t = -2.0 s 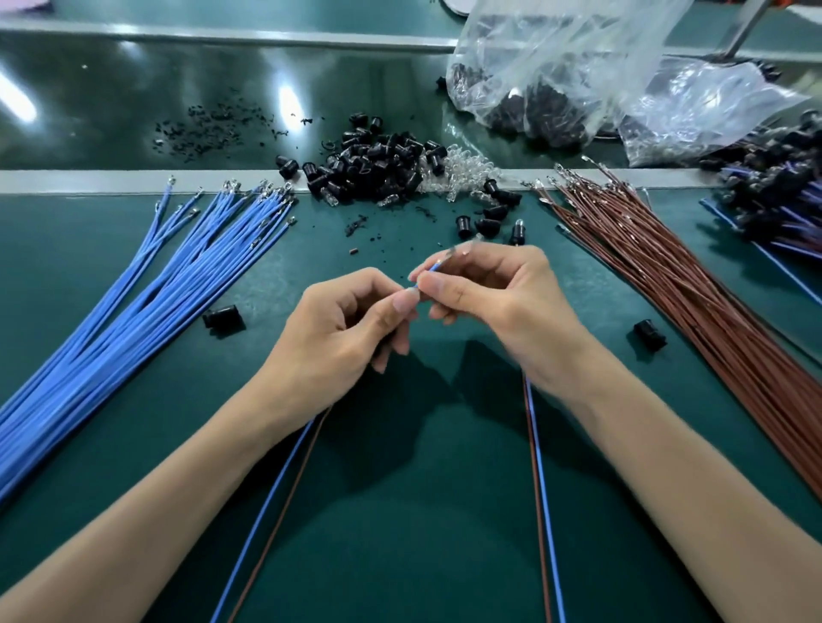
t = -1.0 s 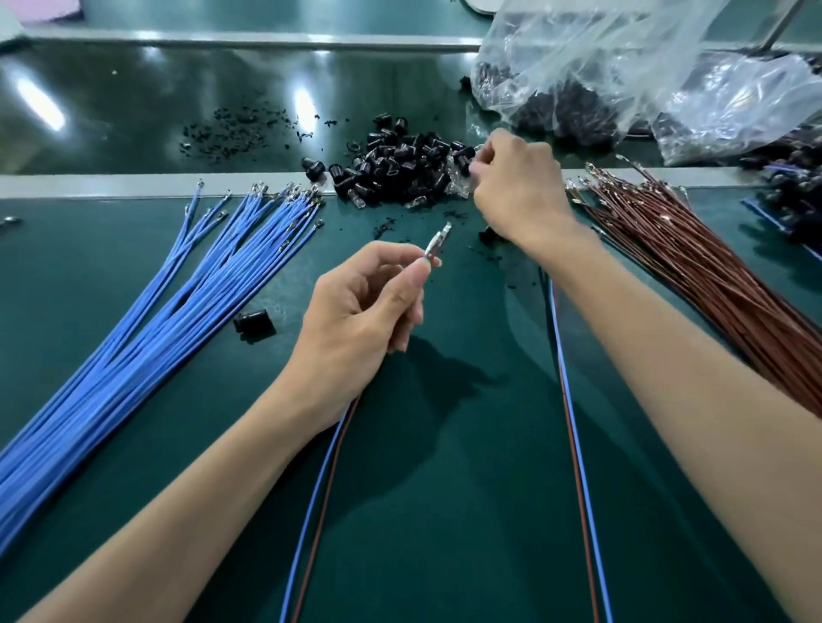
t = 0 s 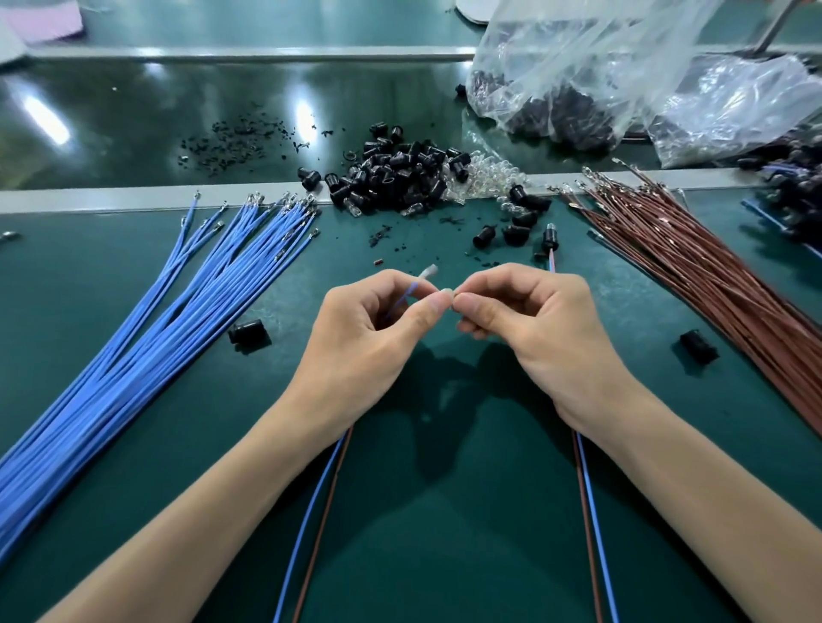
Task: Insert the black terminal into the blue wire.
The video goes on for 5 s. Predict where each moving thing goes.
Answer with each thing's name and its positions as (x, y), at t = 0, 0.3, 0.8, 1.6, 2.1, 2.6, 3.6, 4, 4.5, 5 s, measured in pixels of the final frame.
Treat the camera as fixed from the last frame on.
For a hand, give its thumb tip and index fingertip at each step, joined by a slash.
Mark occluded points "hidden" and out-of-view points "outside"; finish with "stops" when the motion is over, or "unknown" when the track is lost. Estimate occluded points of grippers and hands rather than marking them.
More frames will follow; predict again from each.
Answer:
blue and brown wire pair with black socket: (343, 441) (344, 436) (342, 438) (345, 437) (346, 436) (339, 443) (339, 443) (336, 438) (326, 452) (304, 472)
small clear bulb: (455, 297) (456, 297) (464, 305) (451, 302) (460, 294) (465, 294) (469, 292) (459, 294) (452, 307) (440, 339)
left hand: (452, 292)/(446, 307) (451, 299)/(445, 323) (449, 306)/(441, 331) (450, 304)/(442, 327) (443, 293)/(439, 322) (407, 253)/(426, 258) (432, 280)/(434, 287) (436, 301)/(442, 319) (439, 323)/(434, 344) (433, 369)/(403, 376)
right hand: (448, 301)/(453, 301) (455, 300)/(456, 291) (466, 283)/(458, 276) (456, 307)/(450, 295) (448, 305)/(442, 285) (454, 303)/(454, 281) (455, 304)/(457, 277) (444, 310)/(450, 274) (440, 318)/(442, 288) (431, 343)/(432, 318)

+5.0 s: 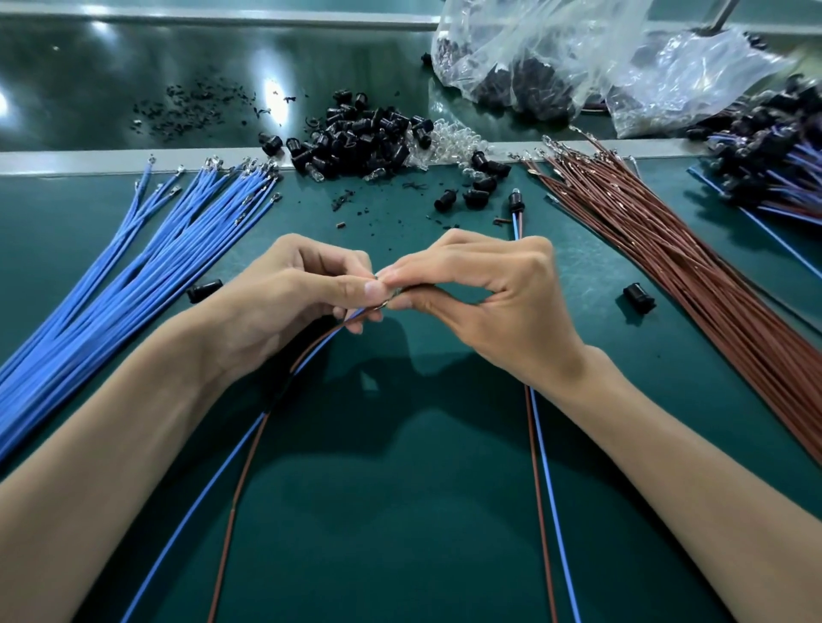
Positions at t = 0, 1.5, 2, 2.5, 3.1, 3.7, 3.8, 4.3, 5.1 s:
blue and brown wire pair with black socket: (266, 415) (305, 368) (313, 372) (303, 381) (271, 397) (273, 391) (265, 396) (259, 402) (297, 403)
small clear bulb: (398, 290) (488, 205) (487, 208) (490, 219) (440, 254) (459, 257) (469, 256) (472, 269) (408, 237)
left hand: (390, 316)/(361, 322) (404, 280)/(398, 303) (408, 289)/(402, 308) (402, 273)/(402, 301) (407, 260)/(401, 321) (411, 264)/(402, 323) (412, 269)/(398, 321) (406, 276)/(382, 328) (401, 293)/(376, 349)
right hand: (390, 294)/(390, 270) (481, 213)/(485, 188) (480, 220)/(481, 194) (479, 233)/(479, 210) (431, 265)/(430, 225) (401, 288)/(399, 256) (409, 285)/(414, 250) (404, 290)/(410, 277) (410, 268)/(416, 240)

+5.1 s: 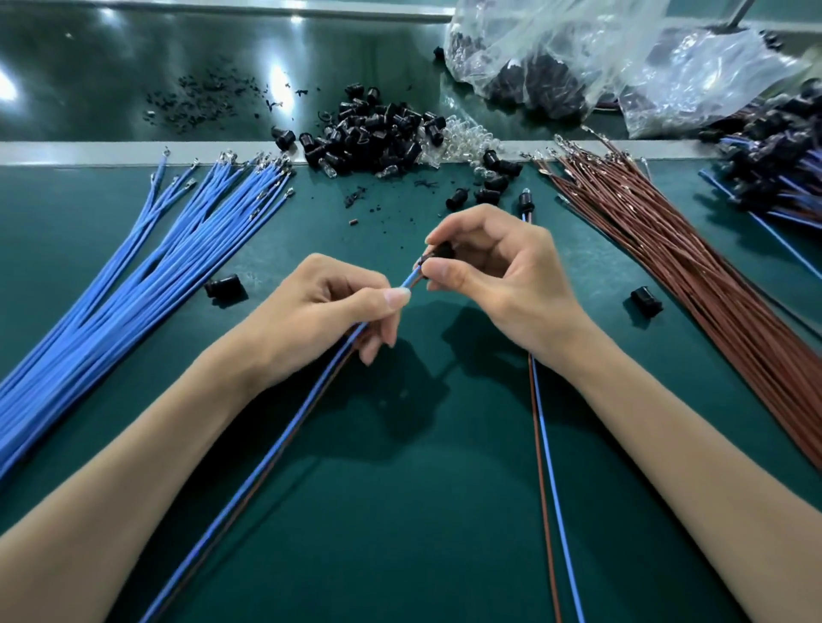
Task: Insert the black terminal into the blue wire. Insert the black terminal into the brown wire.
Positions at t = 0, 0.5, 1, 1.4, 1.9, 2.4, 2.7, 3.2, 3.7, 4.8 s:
blue and brown wire pair with black socket: (312, 398) (353, 404) (336, 396) (331, 417) stops
small clear bulb: (422, 238) (386, 219) (380, 207) stops
black terminal socket: (488, 197) (488, 197) (488, 197) (479, 195) (391, 250) (389, 256) (422, 243) (450, 322) hidden (421, 299)
brown wire: hidden hidden hidden hidden hidden (729, 274) (674, 214) (436, 257) (555, 221) (597, 218)
left hand: (414, 294)/(389, 348) (391, 254)/(339, 297) (372, 241)/(344, 290) (395, 252)/(370, 296) (406, 250)/(401, 246) (408, 251)/(403, 259) (415, 237)/(451, 278) (461, 278)/(479, 327) (429, 286)/(450, 315) (443, 296)/(419, 281)
right hand: (423, 269)/(430, 241) (482, 209)/(494, 230) (487, 195)/(492, 169) (483, 193)/(485, 177) (509, 201)/(513, 194) (631, 191)/(644, 190) (565, 50)/(568, 68) (503, 135)/(478, 142) (445, 233)/(427, 260) (460, 226)/(453, 234)

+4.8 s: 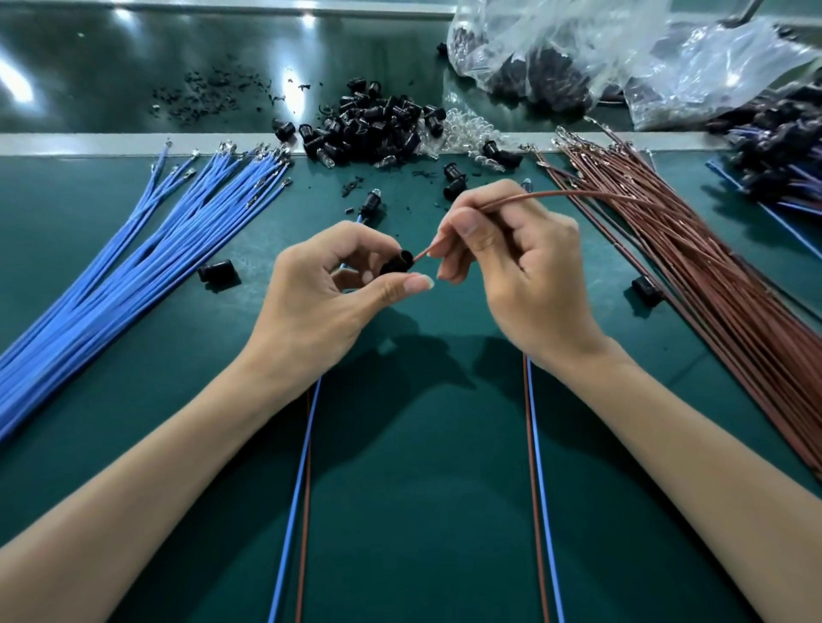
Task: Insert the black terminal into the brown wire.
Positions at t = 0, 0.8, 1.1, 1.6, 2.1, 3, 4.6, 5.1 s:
black terminal socket: (398, 263) (414, 265) (423, 276) (416, 266) (415, 265) (413, 271) (343, 210) (341, 209)
brown wire: (591, 194) (594, 221) (553, 195) (482, 207) (423, 257) (380, 371) (341, 363) (338, 372)
left hand: (433, 276)/(410, 262) (433, 277)/(436, 276) (440, 286)/(434, 292) (436, 276)/(434, 294) (432, 272)/(430, 289) (436, 280)/(429, 296) (356, 203)/(374, 224) (355, 201)/(372, 227)
right hand: (451, 205)/(443, 212) (417, 238)/(406, 222) (430, 223)/(449, 245) (432, 214)/(432, 229) (496, 155)/(478, 179) (438, 216)/(448, 231) unknown

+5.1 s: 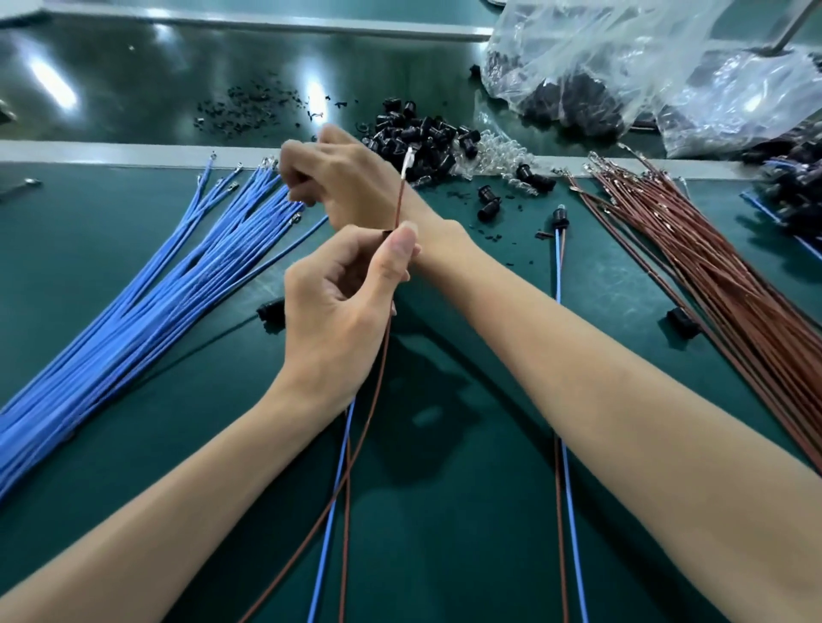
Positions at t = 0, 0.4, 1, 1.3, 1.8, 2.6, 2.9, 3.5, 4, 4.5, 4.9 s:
black terminal socket: (388, 234) (409, 249) (441, 288) (451, 297) (442, 297) (440, 289) (440, 290) (445, 298) (447, 295) (449, 295) (452, 286)
brown wire: (378, 392) (354, 438) (373, 428) (372, 433) (366, 431) (327, 449) stops
blue wire: (173, 315) (438, 224) (479, 234) (521, 216) (602, 208) (610, 193) (611, 186) (598, 202) (600, 200) (598, 202) (606, 211)
left hand: (403, 227)/(417, 252) (431, 245)/(420, 258) (465, 283)/(448, 301) (476, 298)/(459, 310) (469, 301)/(454, 305) (473, 296)/(453, 288) (473, 295)/(455, 289) (475, 302)/(463, 302) (477, 301)/(465, 302) (479, 302)/(465, 303) (482, 308)/(460, 287)
right hand: (373, 193)/(376, 225) (540, 163)/(525, 167) (508, 211)/(526, 197) (529, 198)/(541, 201) (498, 220)/(480, 239) (489, 243)/(507, 246) (493, 243)/(508, 247) (462, 264)/(476, 265) (469, 257)/(489, 257) (462, 260)/(483, 256) (462, 258)/(483, 256)

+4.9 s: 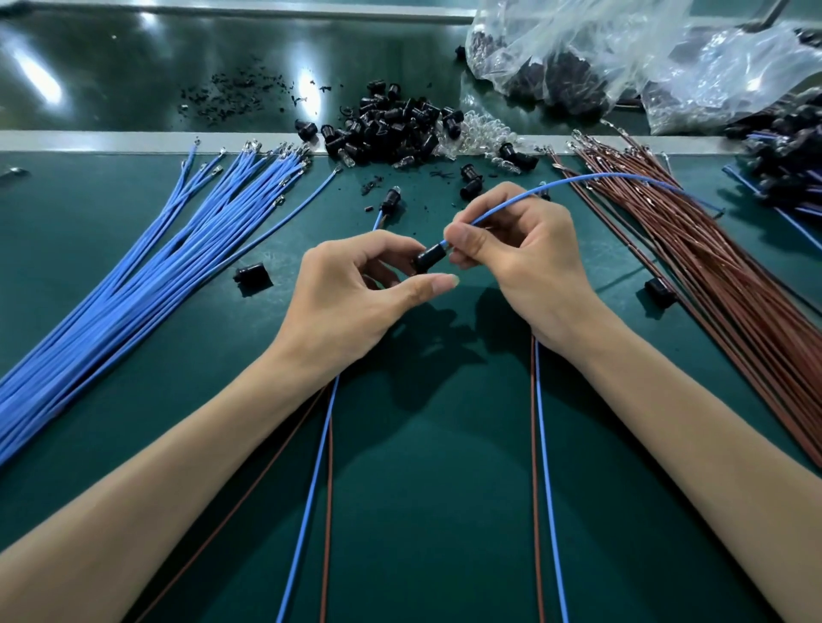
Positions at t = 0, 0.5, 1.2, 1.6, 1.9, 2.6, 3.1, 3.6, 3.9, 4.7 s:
brown wire: (303, 419) (305, 418) (306, 423) (309, 423) (313, 421) (332, 397) (338, 391) (311, 423) (310, 424) (299, 433)
blue wire: (578, 179) (580, 192) (569, 182) (572, 182) (494, 211) (391, 345) (385, 353) (365, 380) (361, 385) (328, 407)
left hand: (458, 277)/(438, 259) (441, 262)/(436, 267) (440, 272)/(429, 280) (445, 275)/(437, 282) (447, 269)/(444, 283) (447, 268)/(443, 295) (448, 266)/(445, 292) (447, 266)/(445, 288) (446, 265)/(447, 287) (435, 259)/(437, 277)
right hand: (440, 231)/(459, 228) (436, 238)/(448, 240) (491, 178)/(488, 203) (520, 163)/(506, 191) (522, 155)/(490, 193) (484, 174)/(466, 203) (500, 169)/(476, 194) (461, 209)/(449, 232) (484, 192)/(485, 185) (442, 237)/(447, 230)

